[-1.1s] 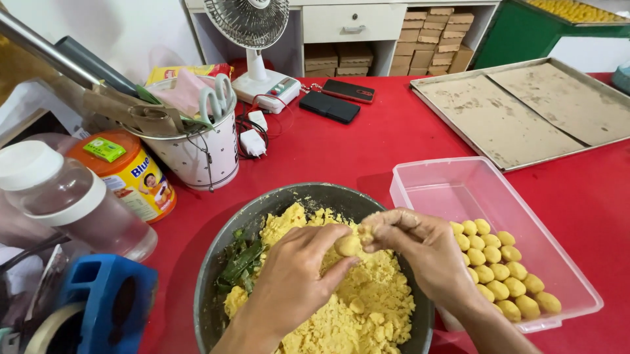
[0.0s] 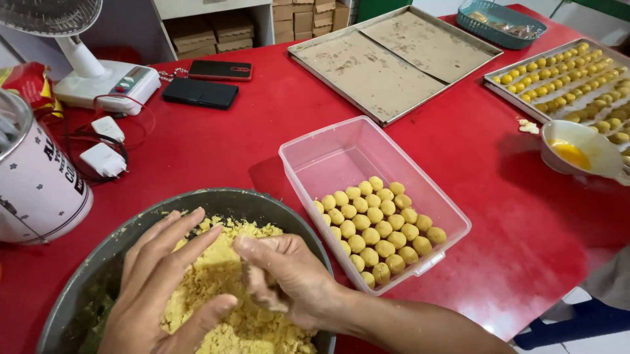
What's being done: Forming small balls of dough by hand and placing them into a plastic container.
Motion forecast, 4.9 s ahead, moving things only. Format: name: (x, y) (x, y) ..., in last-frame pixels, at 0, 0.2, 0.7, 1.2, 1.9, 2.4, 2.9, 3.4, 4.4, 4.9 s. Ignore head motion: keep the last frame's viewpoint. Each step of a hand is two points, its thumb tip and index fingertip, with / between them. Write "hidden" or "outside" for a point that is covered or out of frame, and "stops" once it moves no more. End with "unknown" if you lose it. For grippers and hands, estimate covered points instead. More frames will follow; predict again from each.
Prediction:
small yellow dough ball: hidden hidden hidden (250, 291) (245, 275) (266, 257) (249, 246) (263, 254) (259, 269) (262, 269)
left hand: (227, 297)/(219, 231) (212, 286)/(217, 239) (166, 270)/(191, 242) (163, 272)/(189, 245) (160, 277)/(185, 248) (160, 273)/(188, 247) (165, 275)/(192, 248) stops
right hand: (234, 243)/(251, 285) (231, 247)/(257, 298) (239, 236)/(262, 295) (205, 314)/(202, 298) (233, 248)/(207, 267) (250, 213)/(270, 265) (238, 234)/(237, 248) (255, 207)/(252, 266) (240, 226)/(253, 280) (231, 246)/(206, 245)

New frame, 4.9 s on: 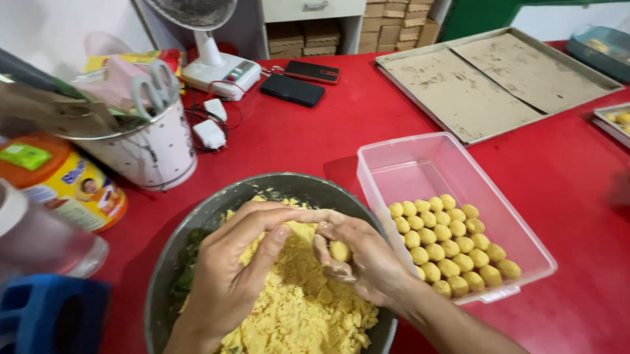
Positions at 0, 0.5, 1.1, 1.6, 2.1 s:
small yellow dough ball: (340, 251) (391, 198) (461, 192) (463, 197) hidden
left hand: (281, 228)/(301, 217) (275, 228)/(293, 215) (265, 224)/(286, 208) (249, 233)/(262, 217) (265, 221)/(285, 206)
right hand: (319, 223)/(295, 218) (382, 206)/(376, 201) (470, 180)/(450, 187) (474, 189)/(444, 187) (435, 222)/(428, 216)

